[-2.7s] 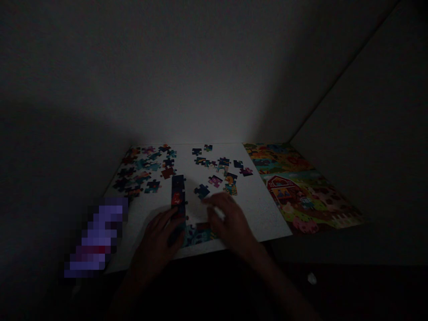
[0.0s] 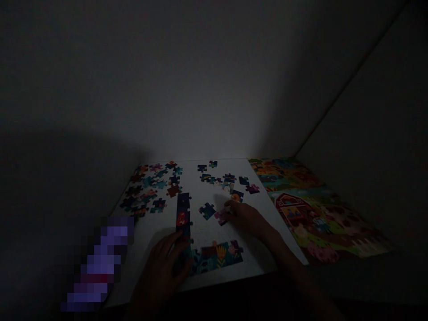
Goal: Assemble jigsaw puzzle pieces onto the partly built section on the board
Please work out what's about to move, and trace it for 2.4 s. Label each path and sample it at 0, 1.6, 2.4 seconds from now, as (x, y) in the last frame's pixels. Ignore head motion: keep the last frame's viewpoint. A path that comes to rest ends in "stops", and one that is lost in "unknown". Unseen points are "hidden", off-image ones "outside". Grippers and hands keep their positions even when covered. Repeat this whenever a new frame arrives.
dark purple and magenta jigsaw piece: (253, 189) (253, 189) (257, 198)

